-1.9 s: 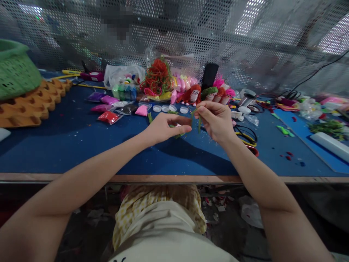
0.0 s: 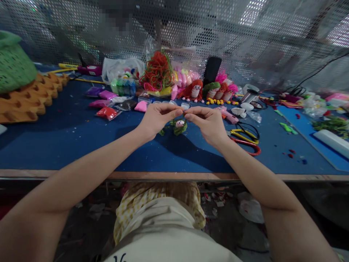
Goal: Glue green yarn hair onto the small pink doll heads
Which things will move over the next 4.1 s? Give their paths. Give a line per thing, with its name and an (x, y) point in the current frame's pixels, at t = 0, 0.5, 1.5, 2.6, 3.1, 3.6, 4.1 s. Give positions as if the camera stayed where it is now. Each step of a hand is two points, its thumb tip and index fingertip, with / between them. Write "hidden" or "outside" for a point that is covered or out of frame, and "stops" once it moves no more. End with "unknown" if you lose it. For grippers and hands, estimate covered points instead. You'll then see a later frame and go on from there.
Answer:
left hand: (186, 111)/(183, 110) (188, 115)/(182, 107) (183, 121)/(183, 106) (184, 114)/(184, 114) (186, 115)/(184, 112) stops

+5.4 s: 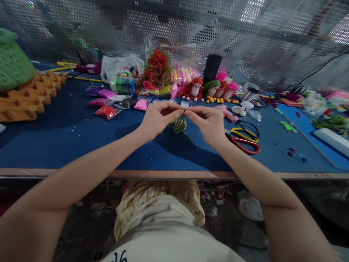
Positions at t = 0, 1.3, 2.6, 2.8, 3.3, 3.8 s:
small tuft of green yarn: (182, 118) (187, 112) (183, 115) (183, 116) stops
left hand: (185, 112)/(183, 110) (190, 114)/(182, 126) (186, 112)/(183, 112) (185, 112)/(182, 114) (185, 111)/(180, 114) (185, 110)/(184, 113)
right hand: (185, 113)/(184, 110) (193, 105)/(191, 107) (187, 112)/(186, 112) stops

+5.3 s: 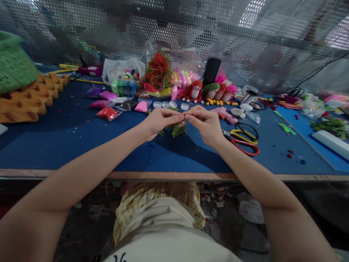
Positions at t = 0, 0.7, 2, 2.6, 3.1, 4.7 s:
small tuft of green yarn: (177, 128) (172, 128) (168, 130) (168, 131) (183, 112) (186, 111)
left hand: (187, 117)/(185, 120) (182, 119)/(181, 123) (178, 121)/(174, 125) (180, 121)/(174, 125) (155, 89)/(153, 77) unknown
right hand: (184, 117)/(184, 113) (183, 117)/(181, 117) (181, 118)/(181, 122) (181, 118)/(181, 123) (191, 105)/(190, 111) (195, 101)/(194, 109)

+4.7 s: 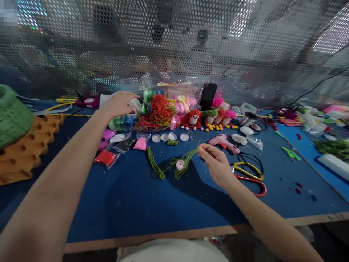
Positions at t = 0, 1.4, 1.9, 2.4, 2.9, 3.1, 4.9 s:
small tuft of green yarn: (189, 156) (185, 166) (183, 164) (182, 164) (183, 166) (183, 166) (175, 168)
tangled bundle of red and green yarn: (160, 111) (166, 142) (160, 143) stops
clear pack of multicolored clay: (178, 108) (178, 108) (166, 109) (168, 105) (171, 101) (171, 102) (173, 112)
right hand: (198, 149)/(197, 152) (190, 156)/(192, 162) (190, 152)/(191, 158) (187, 154)/(189, 160) (187, 155)/(188, 161) (186, 155)/(188, 161) (223, 144)/(231, 147)

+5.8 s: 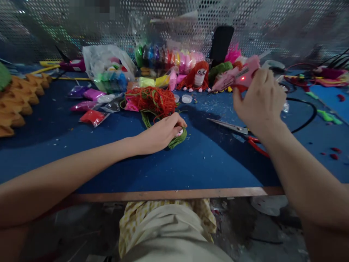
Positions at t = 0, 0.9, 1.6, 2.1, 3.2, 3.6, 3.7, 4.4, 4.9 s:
pink doll head with green yarn hair: (179, 135) (176, 137) (177, 129) (177, 129) (177, 131) (178, 131) (178, 131) (176, 128) (183, 145)
small tuft of green yarn: hidden (169, 123) hidden hidden hidden hidden hidden hidden (185, 125)
pink hot glue gun: (240, 76) (229, 82) (236, 77) (239, 91) (233, 95) (233, 94) (234, 94) (242, 82) (210, 108)
left hand: (180, 128)/(183, 129) (164, 116)/(167, 112) (181, 137)/(178, 125) (181, 139)/(180, 121) (180, 143)/(179, 122) (180, 142)/(179, 122) (180, 143)/(179, 122) (180, 141)/(177, 120) (179, 156)/(186, 137)
right hand: (235, 89)/(250, 77) (226, 96)/(238, 85) (226, 96)/(242, 80) (218, 109)/(242, 82) (220, 111)/(234, 89) (225, 110)/(232, 95) (225, 109)/(233, 96) (227, 101)/(246, 76) (206, 109)/(206, 109)

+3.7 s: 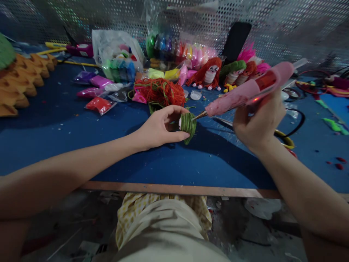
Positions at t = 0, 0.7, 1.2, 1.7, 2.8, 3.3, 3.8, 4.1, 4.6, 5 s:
pink doll head with green yarn hair: (188, 125) (187, 122) (193, 139) (194, 144) (176, 104) (189, 127) (190, 132) (191, 135) (192, 135) (193, 130)
small tuft of green yarn: hidden hidden (196, 119) (197, 126) (200, 146) (197, 143) (200, 138) (200, 137) (200, 137) (203, 132)
pink hot glue gun: (251, 91) (260, 80) (227, 103) stops
left hand: (189, 137)/(188, 116) (189, 136)/(187, 114) (187, 151)/(196, 131) (189, 152)/(198, 137) (175, 108)/(180, 107) (187, 140)/(198, 123) (188, 143)/(202, 127) (188, 143)/(201, 129) (189, 145)/(201, 130) (194, 143)/(199, 124)
right hand: (237, 108)/(247, 94) (239, 100)/(262, 75) (219, 105)/(218, 105) (201, 128)/(198, 131) (209, 137)/(210, 139) (210, 136)/(209, 139) (205, 137)/(206, 141) (203, 137)/(204, 139) (204, 135)/(201, 137) (214, 126)/(204, 126)

